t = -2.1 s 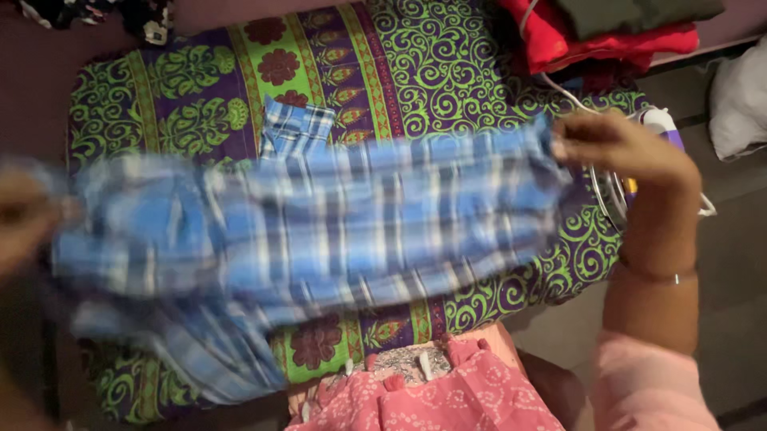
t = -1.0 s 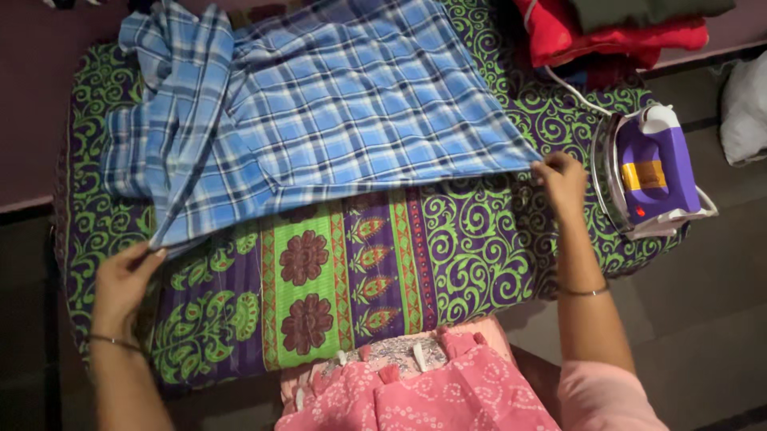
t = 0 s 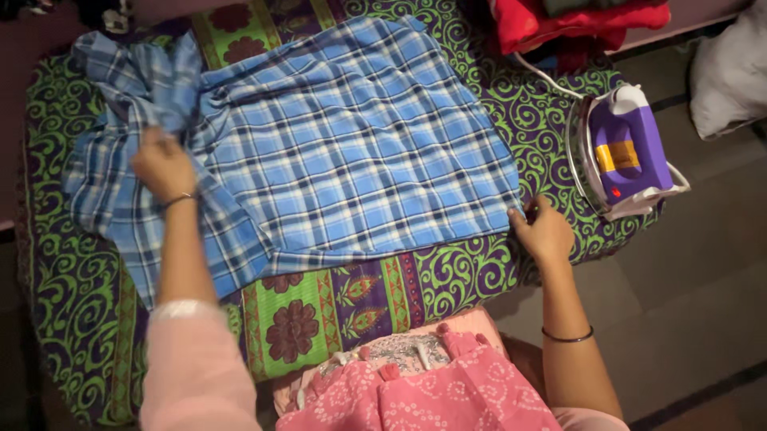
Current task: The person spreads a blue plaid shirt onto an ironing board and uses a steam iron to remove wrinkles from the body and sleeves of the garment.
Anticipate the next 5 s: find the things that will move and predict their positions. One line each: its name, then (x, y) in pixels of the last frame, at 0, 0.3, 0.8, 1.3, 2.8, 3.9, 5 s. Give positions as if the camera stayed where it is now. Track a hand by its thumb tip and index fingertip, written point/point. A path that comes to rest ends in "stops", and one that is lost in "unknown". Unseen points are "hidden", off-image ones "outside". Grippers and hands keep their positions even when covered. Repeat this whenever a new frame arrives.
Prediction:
blue plaid shirt: (300, 162) (298, 169) (299, 178) (306, 177) (311, 189) (320, 169) (301, 174)
left hand: (171, 144)/(166, 141) (98, 273)/(96, 267) (23, 291)/(36, 293) (71, 209)/(65, 203) (128, 75)/(116, 77) (159, 38)/(114, 3) (139, 353)/(136, 361)
right hand: (510, 213)/(529, 212) (510, 213)/(529, 211) (514, 215)/(532, 214) (523, 210)/(538, 217) (421, 14)/(430, 18) (458, 2)/outside (511, 224)/(532, 222)

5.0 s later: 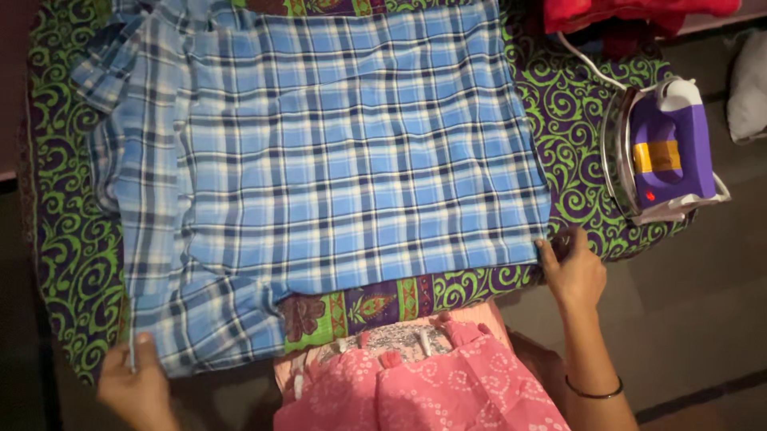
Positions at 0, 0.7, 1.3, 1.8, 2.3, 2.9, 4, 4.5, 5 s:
left hand: (149, 340)/(145, 347) (143, 328)/(121, 344) (172, 157)/(143, 138) (169, 68)/(171, 59) (174, 57)/(164, 36) outside (373, 125)/(355, 91) (401, 156)/(384, 121) (401, 155)/(385, 121)
right hand: (538, 240)/(560, 240) (544, 226)/(573, 207) (478, 125)/(505, 97) (483, 119)/(512, 92) (491, 94)/(513, 74) (473, 10)/outside (497, 107)/(530, 81) (661, 118)/(701, 101) (515, 40)/(523, 33)

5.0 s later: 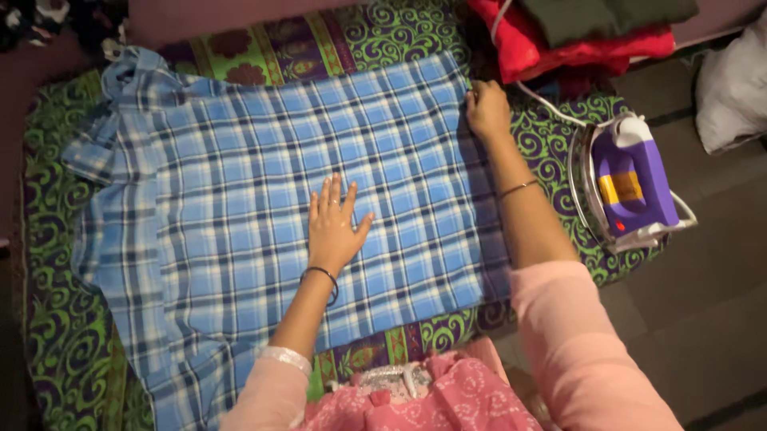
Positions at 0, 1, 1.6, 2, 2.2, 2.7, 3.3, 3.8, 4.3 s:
purple and white steam iron: (624, 186) (624, 186) (624, 186) (624, 186) (624, 186) (617, 179) (572, 189) (462, 162) (469, 95)
right hand: (467, 95)/(473, 88) (451, 70)/(455, 60) (406, 113)/(420, 78) (435, 158)/(454, 117) (464, 170)/(487, 132) (615, 161)/(654, 152) (576, 180)/(605, 164) (457, 146)/(482, 126) (469, 69)/(497, 65)

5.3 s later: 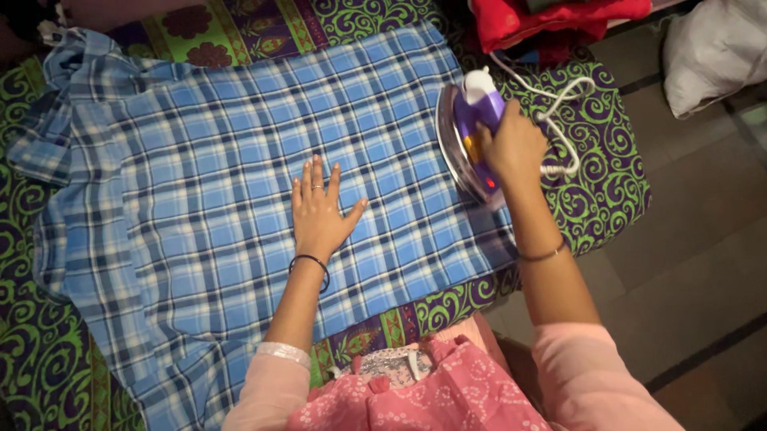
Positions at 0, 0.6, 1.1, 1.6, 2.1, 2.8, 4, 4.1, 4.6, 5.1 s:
purple and white steam iron: (477, 140) (442, 68) (452, 129) (486, 232) (484, 179) (473, 120) (503, 154) (496, 141) (512, 187) (504, 255)
right hand: (480, 126)/(510, 115) (447, 49)/(469, 30) (465, 119)/(462, 97) (508, 231)/(505, 211) (503, 170)/(514, 155) (472, 95)/(508, 83) (501, 139)/(532, 125) (494, 126)/(523, 113) (514, 176)/(542, 153) (522, 259)/(526, 225)

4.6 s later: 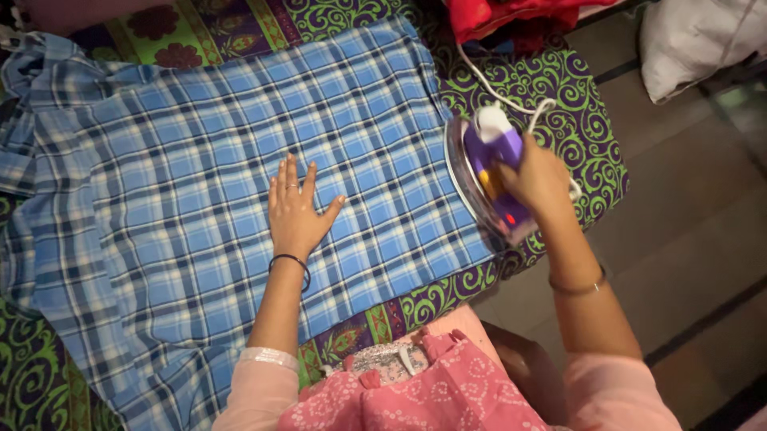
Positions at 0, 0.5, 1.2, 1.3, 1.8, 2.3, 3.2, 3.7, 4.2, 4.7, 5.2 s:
purple and white steam iron: (494, 176) (489, 245) (432, 87) (428, 74) (415, 96) (439, 214) (394, 175) (365, 87) (329, 105) (246, 131) (158, 158)
left hand: (343, 198)/(312, 165) (341, 196)/(310, 164) (343, 199)/(312, 166) (343, 199)/(313, 166) (341, 198)/(311, 165) (333, 195)/(301, 162) (126, 225)/(84, 210) (124, 228)/(80, 210) (117, 228)/(59, 215) (115, 230)/(44, 221) (124, 229)/(32, 222)
right hand: (495, 166)/(522, 142) (506, 248)/(508, 214) (432, 68)/(458, 47) (428, 54)/(452, 35) (419, 86)/(418, 60) (456, 212)/(440, 185) (406, 163)/(412, 148) (369, 65)/(374, 48) (333, 93)/(335, 73) (252, 117)/(254, 100) (165, 140)/(162, 125)

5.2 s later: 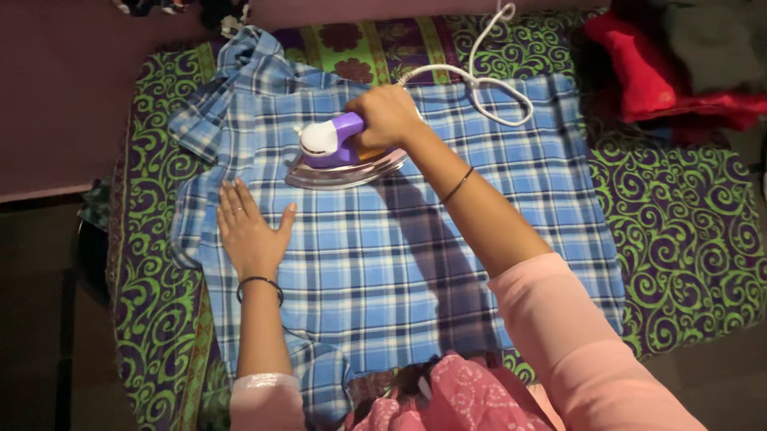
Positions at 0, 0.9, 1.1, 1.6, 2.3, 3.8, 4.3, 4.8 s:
purple and white steam iron: (344, 152) (299, 125) (325, 128) (437, 115) (485, 139) (338, 145) (335, 180) (390, 287)
left hand: (294, 205)/(234, 180) (296, 208)/(236, 187) (294, 209)/(234, 189) (292, 210)/(233, 191) (290, 210)/(231, 191) (294, 212)/(235, 191) (260, 212)/(232, 195) (256, 212)/(227, 195)
right hand: (356, 138)/(357, 125) (307, 117)/(308, 102) (333, 113)/(336, 101) (447, 102)/(455, 91) (501, 129)/(507, 113) (348, 131)/(349, 118) (351, 166)/(352, 154) (401, 293)/(405, 265)

